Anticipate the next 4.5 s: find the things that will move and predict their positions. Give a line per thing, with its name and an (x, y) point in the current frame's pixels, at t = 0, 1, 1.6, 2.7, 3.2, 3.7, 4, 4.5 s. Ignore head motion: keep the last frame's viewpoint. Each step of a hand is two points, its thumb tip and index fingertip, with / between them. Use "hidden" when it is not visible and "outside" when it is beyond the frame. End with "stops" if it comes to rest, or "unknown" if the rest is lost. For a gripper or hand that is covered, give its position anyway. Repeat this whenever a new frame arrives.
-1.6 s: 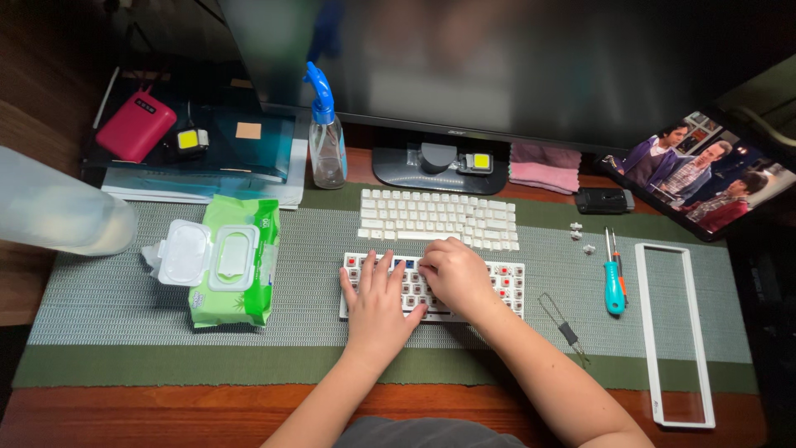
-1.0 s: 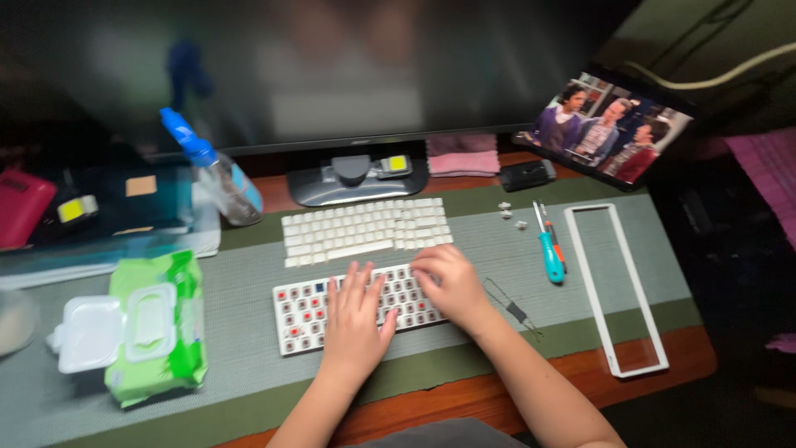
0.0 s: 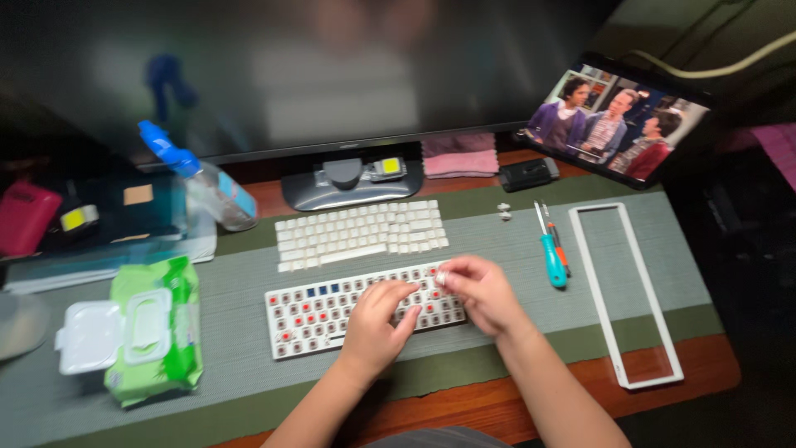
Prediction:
small white keyboard switch: (442, 277) (354, 322) hidden hidden hidden hidden hidden hidden
small white keyboard switch: (505, 215) (505, 215) (505, 215) (505, 215) (502, 222) (434, 295) (400, 314) (371, 310)
left hand: (417, 309)/(415, 287) (360, 334)/(354, 320) (354, 333)/(318, 296) (367, 321)/(347, 288) (405, 303)/(400, 280) (405, 311)/(405, 288) (395, 326)/(393, 312) (363, 320)/(354, 313)
right hand: (451, 278)/(447, 268) (371, 324)/(366, 320) (339, 297)/(340, 292) (438, 273)/(438, 267) (497, 228)/(512, 230) (447, 295)/(449, 292) (413, 309)/(410, 306) (382, 315)/(377, 306)

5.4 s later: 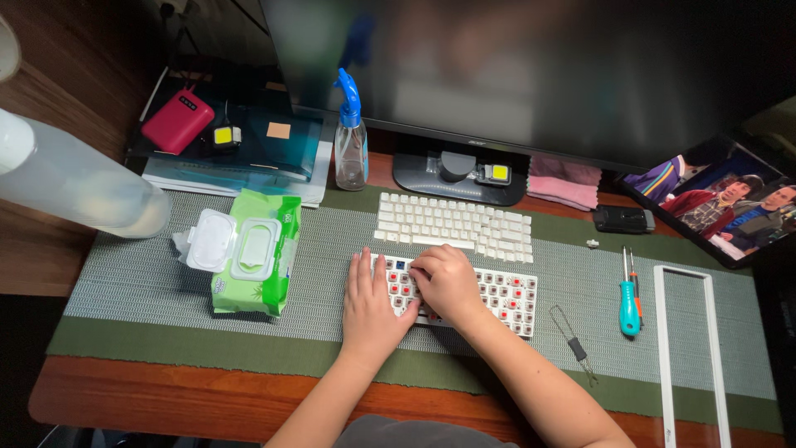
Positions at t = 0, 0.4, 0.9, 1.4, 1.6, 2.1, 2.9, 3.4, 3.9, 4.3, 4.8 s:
small white keyboard switch: (592, 243) (592, 243) (592, 243) (591, 251) (569, 264) (498, 304) hidden hidden hidden hidden hidden
left hand: (415, 303)/(379, 258) (413, 302)/(379, 257) (423, 294)/(410, 254) (473, 287)/(477, 273) (471, 287)/(474, 275) (495, 317)/(505, 293) (405, 304)/(370, 259) (404, 304)/(366, 259) (405, 305)/(366, 259) (402, 314)/(378, 267) (388, 316)/(375, 298)
right hand: (412, 272)/(414, 267) (413, 270)/(414, 268) (500, 286)/(499, 280) (586, 258)/(596, 249) (584, 254)/(590, 251) (504, 305)/(503, 296) (425, 278)/(426, 268) (400, 268)/(405, 264) (402, 270)/(404, 267) (519, 272)/(517, 268) (556, 326)/(557, 320)

